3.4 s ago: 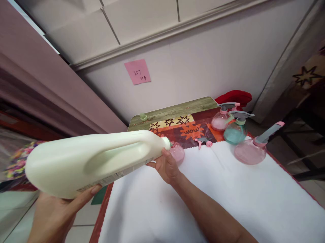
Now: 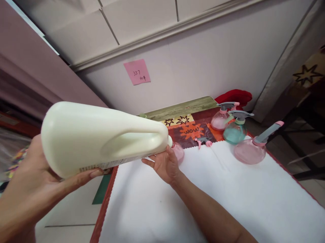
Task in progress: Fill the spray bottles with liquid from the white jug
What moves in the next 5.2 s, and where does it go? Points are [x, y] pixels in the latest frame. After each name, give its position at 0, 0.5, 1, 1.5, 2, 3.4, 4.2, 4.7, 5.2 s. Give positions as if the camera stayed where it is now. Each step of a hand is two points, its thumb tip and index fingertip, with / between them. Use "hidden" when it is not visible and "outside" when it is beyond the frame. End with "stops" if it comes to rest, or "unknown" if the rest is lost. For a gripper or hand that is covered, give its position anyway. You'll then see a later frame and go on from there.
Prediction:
white jug with green spout: [104, 140] [105, 138] [107, 172] [123, 177] [107, 173] stops
translucent pink spray bottle body: [178, 154] [178, 154] [178, 154] [178, 154] [178, 154] hidden [161, 183] [156, 189] [158, 195]
pink and grey trigger spray head: [203, 142] [203, 142] [203, 142] [203, 142] [203, 142] [242, 121] [184, 138] [165, 133] [162, 133]
right hand: [167, 145]/[155, 138] [168, 146]/[153, 139] [150, 158]/[152, 142] [119, 189]/[126, 156] [161, 158]/[162, 151] [206, 130]/[205, 116] [144, 165]/[158, 138] [140, 151]/[146, 145] [145, 154]/[147, 155]

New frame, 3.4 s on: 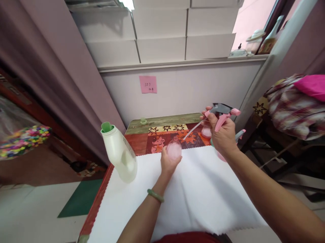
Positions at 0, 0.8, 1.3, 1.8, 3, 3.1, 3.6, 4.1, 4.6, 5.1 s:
translucent pink spray bottle body: hidden [171, 157] [170, 156] [172, 158] [170, 160] [171, 161] [169, 161] [168, 161] [167, 160] [171, 165]
pink and grey trigger spray head: [221, 111] [198, 113] [186, 114] [183, 116] [186, 121] [186, 121] [188, 122] [187, 125] [188, 127] [194, 131]
right hand: [207, 113]/[205, 110] [184, 118]/[183, 115] [178, 117]/[173, 121] [174, 124]/[171, 128] [173, 122]/[169, 133] [174, 122]/[170, 134] [174, 124]/[169, 136] [173, 127]/[169, 139] [172, 125]/[170, 137] [173, 137]/[172, 148]

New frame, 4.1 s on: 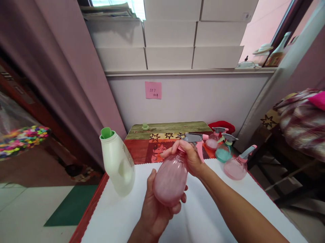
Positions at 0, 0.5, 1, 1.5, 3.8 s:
translucent pink spray bottle body: [170, 180] [169, 179] [170, 190] [159, 188] [170, 172]
pink and grey trigger spray head: [195, 139] [196, 141] [207, 148] [204, 142] [168, 150]
right hand: [179, 140]/[174, 154] [179, 139]/[176, 151] [181, 156]/[179, 167] [181, 141]/[178, 152] unknown

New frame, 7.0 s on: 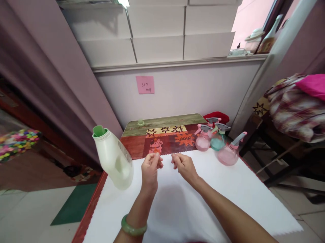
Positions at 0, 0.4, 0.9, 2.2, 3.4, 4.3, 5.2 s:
white jug with green spout: [114, 158] [114, 158] [114, 158] [119, 139] [163, 131] [161, 133] [159, 126]
left hand: [160, 152]/[160, 158] [165, 153]/[157, 141] [153, 151]/[153, 129] [136, 148]/[132, 147] [163, 139]/[153, 128] unknown
right hand: [173, 154]/[173, 165] [167, 153]/[170, 142] [180, 142]/[174, 124] [179, 159]/[179, 150] [174, 136]/[175, 135] [174, 139]/[174, 139] [194, 139]/[210, 138]

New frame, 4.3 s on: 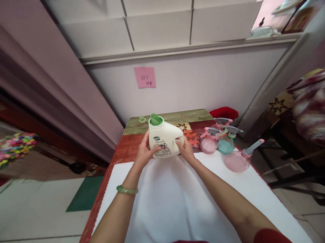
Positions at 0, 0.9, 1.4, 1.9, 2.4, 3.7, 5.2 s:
translucent pink spray bottle body: [209, 144] [207, 143] [200, 153] [178, 193] [170, 164] [182, 157] [174, 118]
pink and grey trigger spray head: [212, 132] [211, 131] [209, 132] [160, 145] [148, 134] [77, 104] [128, 161]
right hand: [177, 142]/[178, 141] [199, 143]/[217, 141] [195, 157]/[205, 143] [191, 185]/[160, 187] [165, 175]/[185, 140] [176, 171]/[187, 147] [175, 127]/[176, 106]

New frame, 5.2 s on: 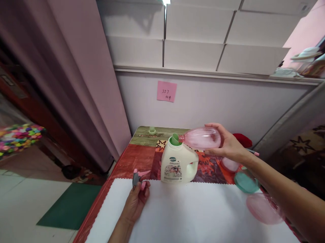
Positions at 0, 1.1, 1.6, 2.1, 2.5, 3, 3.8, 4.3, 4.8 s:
translucent pink spray bottle body: [202, 139] [198, 131] [196, 128] [194, 127] [191, 125] [193, 125] [219, 172] [212, 193] [204, 202]
pink and grey trigger spray head: [138, 178] [141, 178] [142, 179] [141, 177] [142, 175] [141, 176] [120, 157] [137, 154] [166, 162]
left hand: [141, 181]/[143, 179] [143, 182]/[147, 181] [148, 185]/[147, 181] [145, 183]/[146, 182] [145, 183]/[146, 182] [144, 184]/[146, 181] [122, 162]/[125, 159] [141, 162]/[145, 162] [171, 172]/[173, 164]
right hand: [205, 151]/[206, 127] [206, 142]/[195, 118] [204, 137]/[189, 113] [202, 136]/[186, 112] [200, 134]/[182, 110] [201, 135]/[186, 113] [226, 184]/[225, 152] [216, 213]/[216, 174] [200, 225]/[215, 187]

